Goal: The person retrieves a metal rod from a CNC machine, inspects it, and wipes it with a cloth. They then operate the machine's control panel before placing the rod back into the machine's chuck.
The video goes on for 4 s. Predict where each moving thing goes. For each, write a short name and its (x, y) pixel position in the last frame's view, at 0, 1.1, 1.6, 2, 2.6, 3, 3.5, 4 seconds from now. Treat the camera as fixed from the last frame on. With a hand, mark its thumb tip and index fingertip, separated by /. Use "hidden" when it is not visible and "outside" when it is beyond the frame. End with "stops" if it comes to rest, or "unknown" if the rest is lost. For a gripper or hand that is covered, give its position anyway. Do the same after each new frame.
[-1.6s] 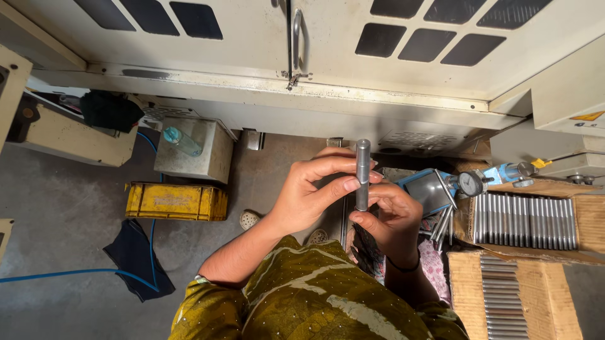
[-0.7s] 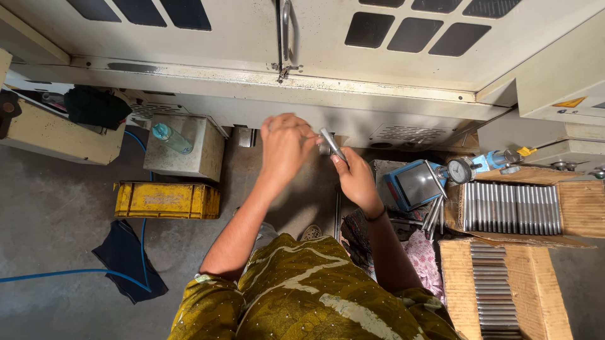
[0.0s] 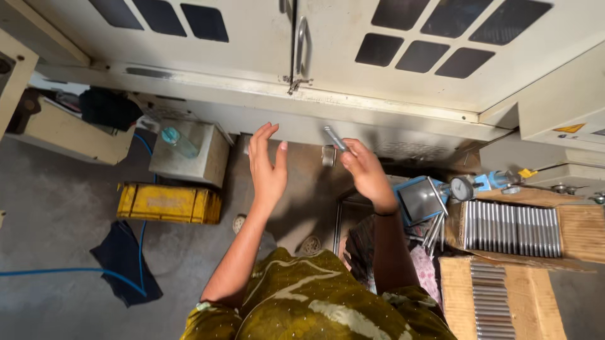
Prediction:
steel rod: (338, 142) (375, 193) (398, 212) (407, 209) (406, 230) (412, 235) (406, 228) (384, 213)
left hand: (285, 145)/(277, 129) (360, 204)/(361, 196) (380, 227)/(378, 217) (384, 237)/(384, 216) (386, 252)/(382, 234) (389, 259)/(384, 241) (385, 252)/(385, 235) (368, 224)/(370, 214)
right hand: (348, 160)/(342, 155) (384, 201)/(363, 180) (410, 221)/(383, 206) (409, 233)/(403, 202) (402, 253)/(405, 231) (403, 258)/(413, 228) (402, 252)/(403, 234) (391, 227)/(393, 212)

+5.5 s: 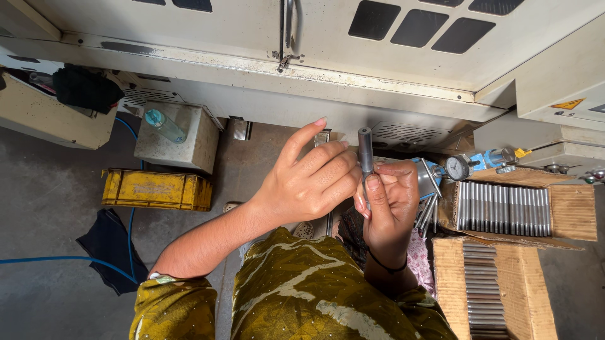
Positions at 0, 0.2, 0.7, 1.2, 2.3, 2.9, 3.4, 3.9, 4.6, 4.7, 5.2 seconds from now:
steel rod: (367, 168) (366, 166) (361, 164) (357, 164) (348, 165) (344, 167) (340, 166) (339, 166) (342, 165) (344, 165) (348, 163)
left hand: (354, 175)/(349, 173) (358, 170)/(344, 165) (348, 174)/(350, 155) (342, 169)/(346, 156) (333, 167)/(336, 156) (333, 164)/(335, 156) (329, 160)/(332, 156) (328, 164)/(331, 160) (321, 160)/(321, 162) (319, 159)/(319, 161) (306, 144)/(295, 118)
right hand: (371, 177)/(378, 168) (372, 175)/(374, 167) (375, 169)/(368, 161) (370, 168)/(363, 160) (364, 167)/(351, 162) (357, 169)/(349, 160) (356, 168)/(343, 166) (355, 166)/(342, 168) (354, 164)/(337, 160) (354, 163)/(339, 159) (357, 163)/(344, 156)

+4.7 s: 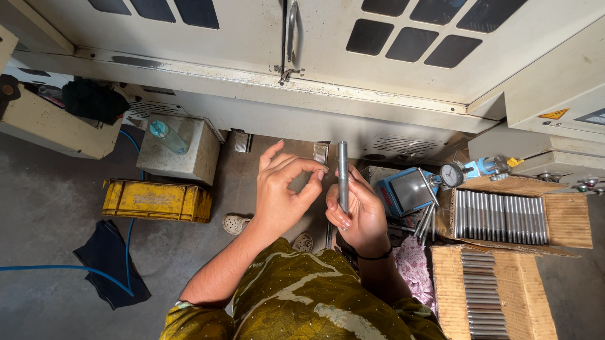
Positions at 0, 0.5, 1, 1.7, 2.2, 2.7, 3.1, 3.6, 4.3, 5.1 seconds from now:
steel rod: (343, 178) (347, 175) (342, 176) (323, 175) (264, 204) (247, 206) (287, 193) (382, 223) (438, 254) (450, 257)
left hand: (319, 173)/(319, 174) (306, 157)/(296, 132) (314, 160)/(304, 132) (318, 176)/(314, 155) (255, 214)/(237, 182) (228, 231)/(207, 208) (282, 176)/(276, 155) (353, 214)/(356, 205) (316, 212)/(321, 204) (326, 231)/(331, 234)
right hand: (353, 176)/(338, 172) (355, 175)/(343, 169) (353, 175)/(338, 171) (331, 175)/(330, 170) (278, 201)/(275, 193) (277, 197)/(268, 187) (296, 210)/(284, 198) (383, 231)/(381, 217) (423, 245)/(440, 249) (428, 245)/(434, 246)

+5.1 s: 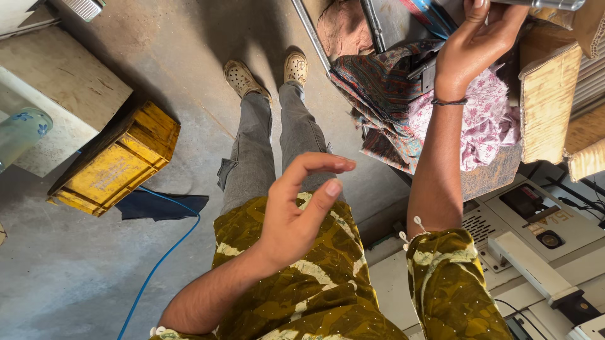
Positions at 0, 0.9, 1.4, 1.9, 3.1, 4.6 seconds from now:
steel rod: (534, 2) hidden hidden hidden (453, 152) (506, 7)
left hand: (336, 184)/(342, 167) (327, 176)/(333, 161) (324, 178)/(329, 161) (319, 177)/(326, 160) (467, 24)/outside (380, 73)/(392, 71)

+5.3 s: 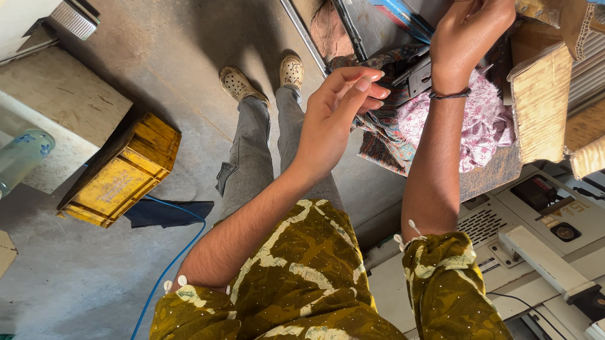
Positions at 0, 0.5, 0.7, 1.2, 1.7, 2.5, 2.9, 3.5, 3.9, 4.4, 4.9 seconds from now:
steel rod: (454, 24) (428, 38) (418, 43) (430, 147) (447, 131) (469, 103) (444, 115) (446, 138) (437, 134) (441, 137) (460, 155)
small flat metal snap gauge: (414, 80) (414, 80) (414, 80) (414, 80) (414, 80) (416, 90) (457, 145) (488, 171) (495, 176) (521, 193) (544, 215)
left hand: (363, 82)/(377, 74) (370, 86)/(385, 78) (367, 86)/(378, 73) (400, 112)/(421, 55) (377, 48)/(383, 35) (391, 60)/(393, 53) (439, 85)/(436, 106) (467, 113)/(459, 125) (472, 120)/(464, 128) (493, 129)/(486, 129) (524, 139)/(523, 134)

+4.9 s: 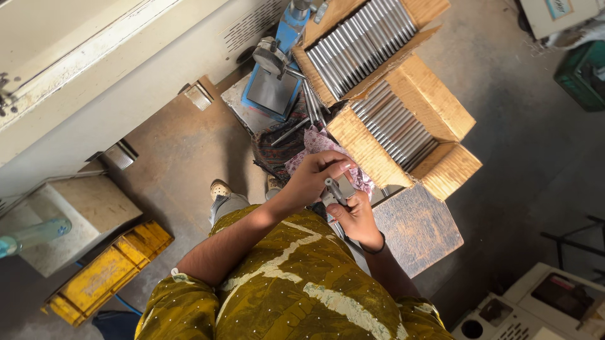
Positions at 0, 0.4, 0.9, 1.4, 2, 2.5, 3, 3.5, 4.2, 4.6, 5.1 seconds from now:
steel rod: (336, 193) (346, 220) (372, 197) (372, 193) (364, 199) (347, 192) (305, 177) (305, 180) (326, 149) (334, 66) (335, 66)
small flat metal snap gauge: (338, 190) (294, 138) (300, 145) stops
dark flat metal snap gauge: hidden hidden hidden (280, 146) (283, 151) (277, 146) (296, 171) (300, 179) (280, 155) (260, 162) (265, 157)
left hand: (345, 164)/(354, 165) (298, 140)/(301, 139) (297, 143)/(298, 134) (274, 152)/(282, 138) (280, 160)/(281, 143) (280, 142)/(276, 142) (291, 162)/(304, 169) (295, 166)/(304, 173) (272, 148)/(283, 156) (250, 157)/(260, 163) (254, 154)/(265, 157)
right hand: (327, 206)/(327, 205) (334, 207)/(343, 223) (361, 194)/(363, 212) (362, 192)/(364, 210) (355, 196)/(355, 213) (341, 198)/(346, 199) (307, 185)/(308, 176) (309, 188)/(305, 185) (315, 144)/(318, 161) (328, 62)/(333, 54) (344, 80)/(336, 71)

